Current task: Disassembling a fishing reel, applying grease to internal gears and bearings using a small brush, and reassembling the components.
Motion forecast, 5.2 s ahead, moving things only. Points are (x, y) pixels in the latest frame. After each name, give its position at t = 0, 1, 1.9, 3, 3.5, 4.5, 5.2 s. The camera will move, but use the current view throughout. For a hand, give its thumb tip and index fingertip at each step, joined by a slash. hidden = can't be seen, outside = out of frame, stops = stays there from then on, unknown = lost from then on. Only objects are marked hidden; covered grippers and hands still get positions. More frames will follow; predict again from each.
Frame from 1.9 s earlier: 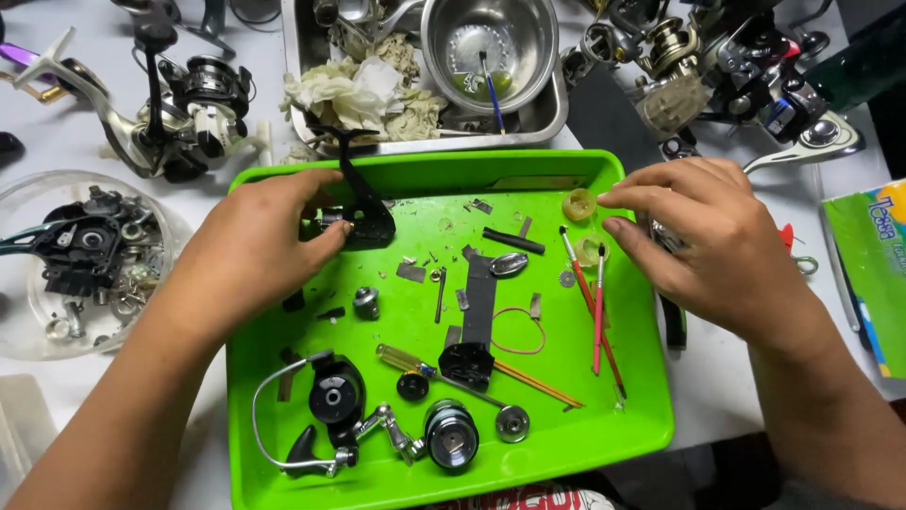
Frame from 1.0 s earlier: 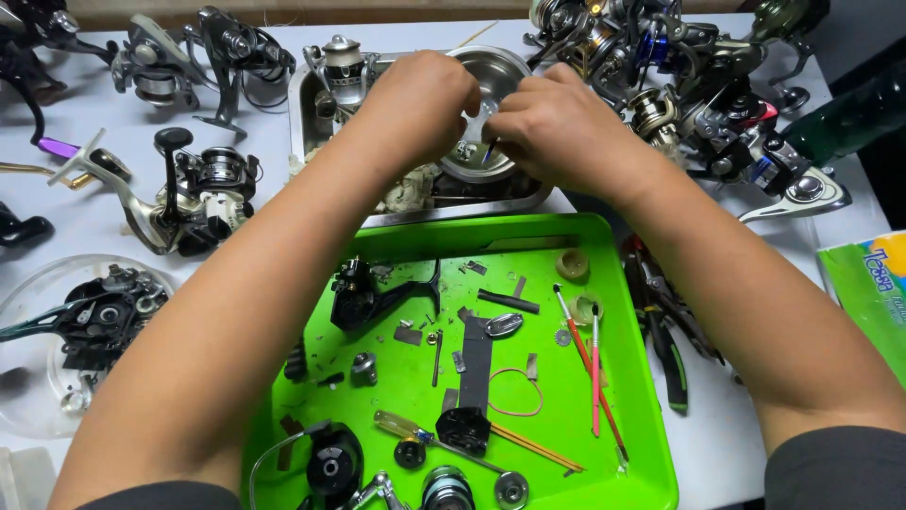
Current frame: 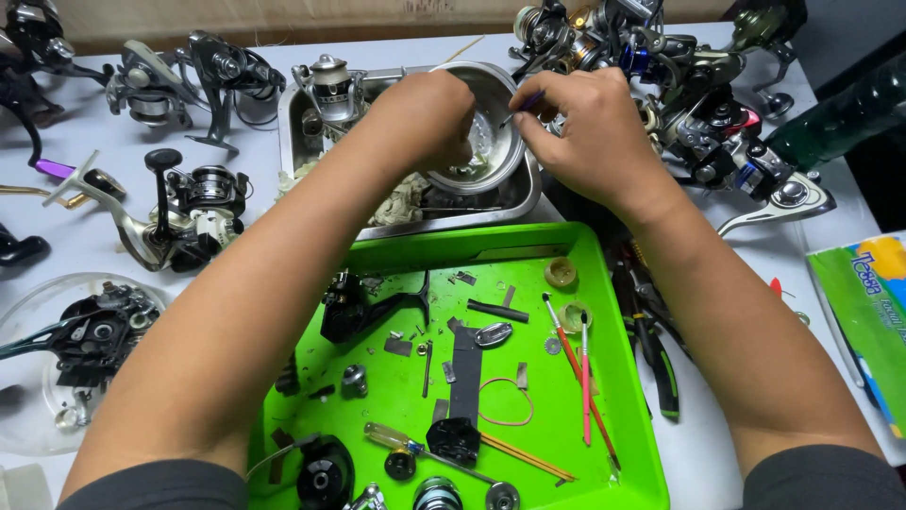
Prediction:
small blue-handled brush: (518, 111) (494, 96) (500, 121) (501, 100) (502, 115) stops
small round metal bearing: hidden (476, 103) (448, 105) (453, 109) (452, 117) stops
left hand: (453, 147)/(444, 147) (468, 112)/(479, 99) (444, 108)/(443, 114) (445, 114)/(448, 119) stops
right hand: (519, 119)/(515, 109) (484, 102)/(484, 103) (496, 125)/(488, 125) (493, 105)/(490, 99) (497, 119)/(493, 117) (491, 124)/(486, 124) (497, 123)/(492, 124)

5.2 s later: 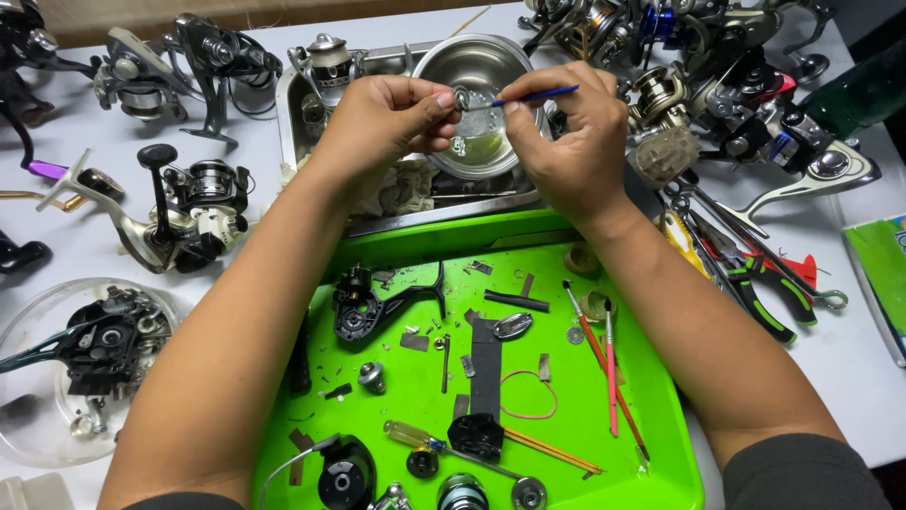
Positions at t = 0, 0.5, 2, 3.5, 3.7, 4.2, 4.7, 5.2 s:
small blue-handled brush: (520, 99) (519, 88) (520, 94) (516, 95) (516, 99) (523, 90) (511, 86) (514, 71)
small round metal bearing: (462, 98) (462, 98) (464, 96) (464, 98) (463, 99) (464, 98) (459, 86) (454, 61)
left hand: (454, 101)/(457, 101) (457, 104)/(459, 106) (459, 102)/(462, 107) (460, 100)/(461, 106) (459, 102)/(463, 108) (458, 101)/(461, 106) (452, 87)/(456, 89) (447, 70)/(447, 70)
right hand: (511, 102)/(506, 103) (507, 92)/(503, 87) (508, 95)/(503, 92) (510, 97)/(509, 93) (512, 104)/(508, 99) (519, 96)/(515, 88) (508, 90)/(515, 48) (509, 77)/(518, 30)

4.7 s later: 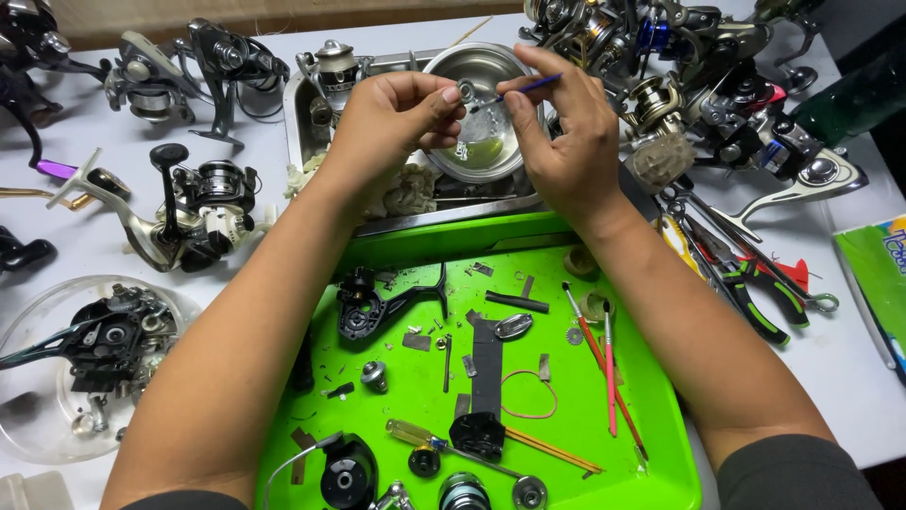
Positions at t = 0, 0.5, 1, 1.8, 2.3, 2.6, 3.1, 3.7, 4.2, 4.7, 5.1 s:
small round metal bearing: (464, 92) (461, 67) (459, 65) (459, 69) (459, 69) (459, 70) stops
left hand: (457, 93)/(461, 95) (454, 76)/(453, 76) (449, 74)/(452, 72) (454, 77)/(456, 82) (452, 74)/(454, 81) (452, 76)/(454, 81) (454, 78)/(457, 87) (457, 81)/(462, 92) stops
right hand: (512, 95)/(520, 55) (514, 83)/(523, 39) (507, 85)/(502, 72) (502, 86)/(500, 76) (504, 87)/(502, 74) (506, 89)/(501, 76) (504, 90)/(500, 77) (514, 87)/(501, 76) (506, 87)/(503, 78) stops

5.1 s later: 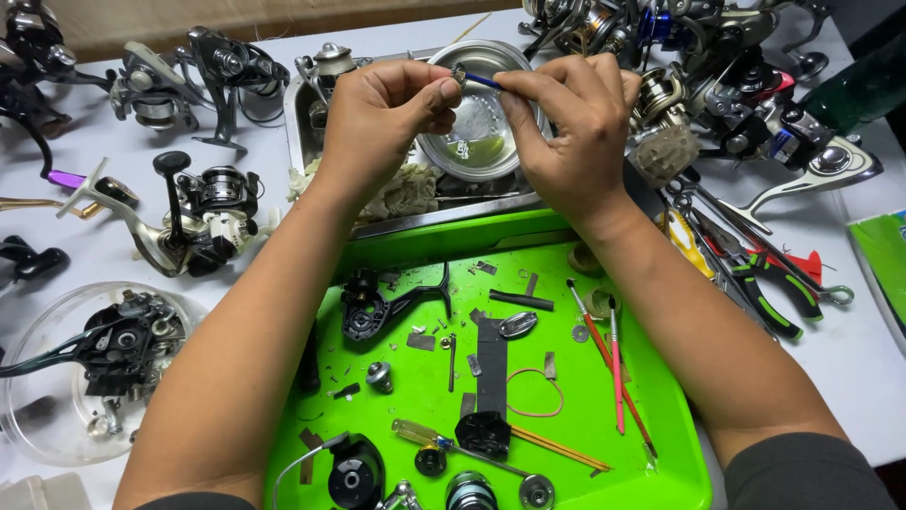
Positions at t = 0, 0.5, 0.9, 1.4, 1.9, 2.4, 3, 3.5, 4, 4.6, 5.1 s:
small blue-handled brush: (515, 89) (516, 93) (512, 97) (510, 96) (520, 81) (515, 93) (523, 83) (528, 79) (529, 88) stops
small round metal bearing: (459, 74) (427, 38) (428, 37) (429, 37) (426, 36) (437, 49) (449, 70) (465, 81) stops
left hand: (456, 84)/(456, 84) (421, 55)/(423, 51) (424, 55)/(424, 50) (422, 53)/(423, 49) (421, 53)/(423, 49) (430, 62)/(436, 64) (442, 75)/(450, 86) (457, 89)/(458, 87) (460, 91)/(461, 88) stops
right hand: (504, 87)/(497, 79) (501, 92)/(498, 81) (500, 95)/(494, 87) (502, 91)/(498, 87) (514, 84)/(516, 50) (502, 101)/(512, 97) (518, 87)/(522, 80) (519, 83)/(521, 76) (515, 92)/(521, 89) (524, 83)/(532, 77) (532, 91)/(527, 87)

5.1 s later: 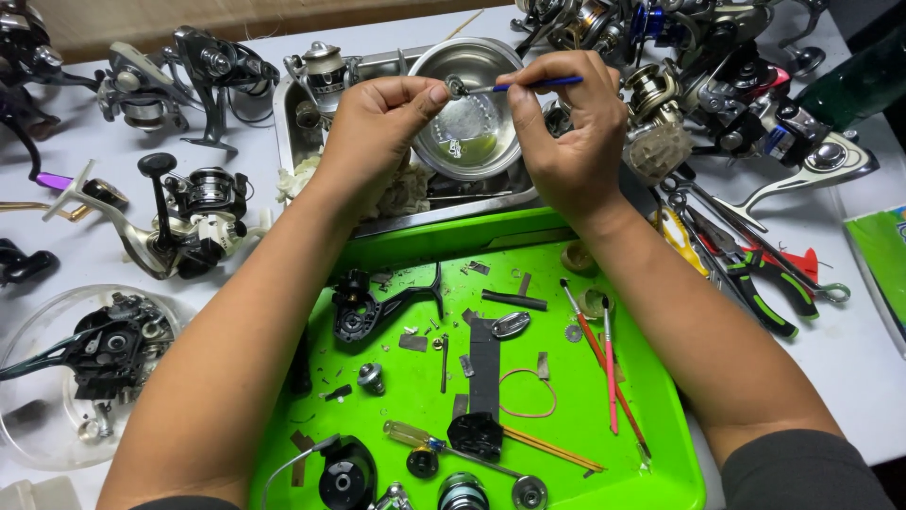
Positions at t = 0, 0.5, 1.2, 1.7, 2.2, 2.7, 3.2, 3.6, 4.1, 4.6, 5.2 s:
small blue-handled brush: (521, 85) (517, 85) (522, 80) (519, 86) (523, 83) (520, 81) (517, 79) (517, 93) (511, 108) (503, 127) (502, 124)
small round metal bearing: (454, 86) (454, 88) (456, 89) (456, 89) (457, 92) (456, 94) (454, 92) (465, 98) (470, 100) (472, 98) (470, 92)
left hand: (448, 91)/(451, 92) (449, 93)/(452, 94) (450, 96)/(454, 95) (450, 94)/(453, 93) (449, 95)/(451, 94) (449, 99)/(452, 98) (447, 97)/(450, 98) (455, 107)/(457, 102) (464, 107)/(466, 101) (469, 111)/(473, 94) (465, 97)/(471, 104)
right hand: (519, 89)/(514, 86) (508, 87)/(513, 81) (510, 80)/(514, 74) (510, 86)/(514, 82) (518, 79)/(518, 79) (515, 78)/(515, 78) (509, 79)/(510, 77) (491, 97)/(488, 85) (481, 102)/(485, 105) (479, 96)/(482, 112) (475, 95)/(477, 99)

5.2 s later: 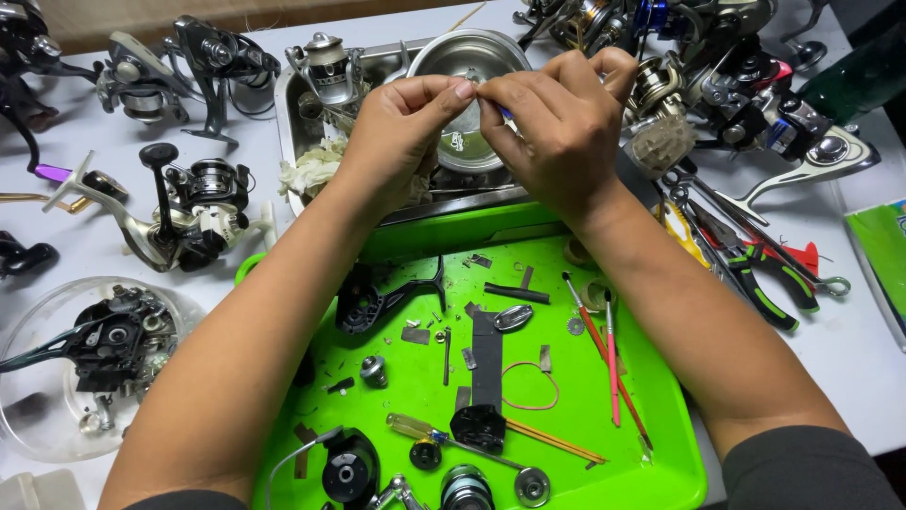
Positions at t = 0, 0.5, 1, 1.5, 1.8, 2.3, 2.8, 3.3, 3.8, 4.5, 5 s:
small blue-handled brush: (507, 115) (518, 87) (509, 101) (516, 87) (504, 89) (505, 90) (504, 90) (503, 90) (503, 86) (505, 85) (502, 94)
small round metal bearing: (474, 82) (466, 81) (447, 92) stops
left hand: (469, 88)/(474, 95) (461, 86)/(463, 92) (441, 95)/(443, 106) (438, 98)/(443, 109) (438, 97)/(442, 112) (444, 100)/(447, 112) (441, 95)/(443, 107) stops
right hand: (480, 85)/(482, 90) (489, 84)/(494, 84) (507, 100)/(508, 95) (508, 88)/(512, 82) (493, 90)/(500, 83) (492, 93)/(496, 90) (495, 91)/(498, 90) (494, 92)/(497, 89) (493, 89)/(497, 86) (501, 84)/(504, 83) (493, 97)/(494, 92)

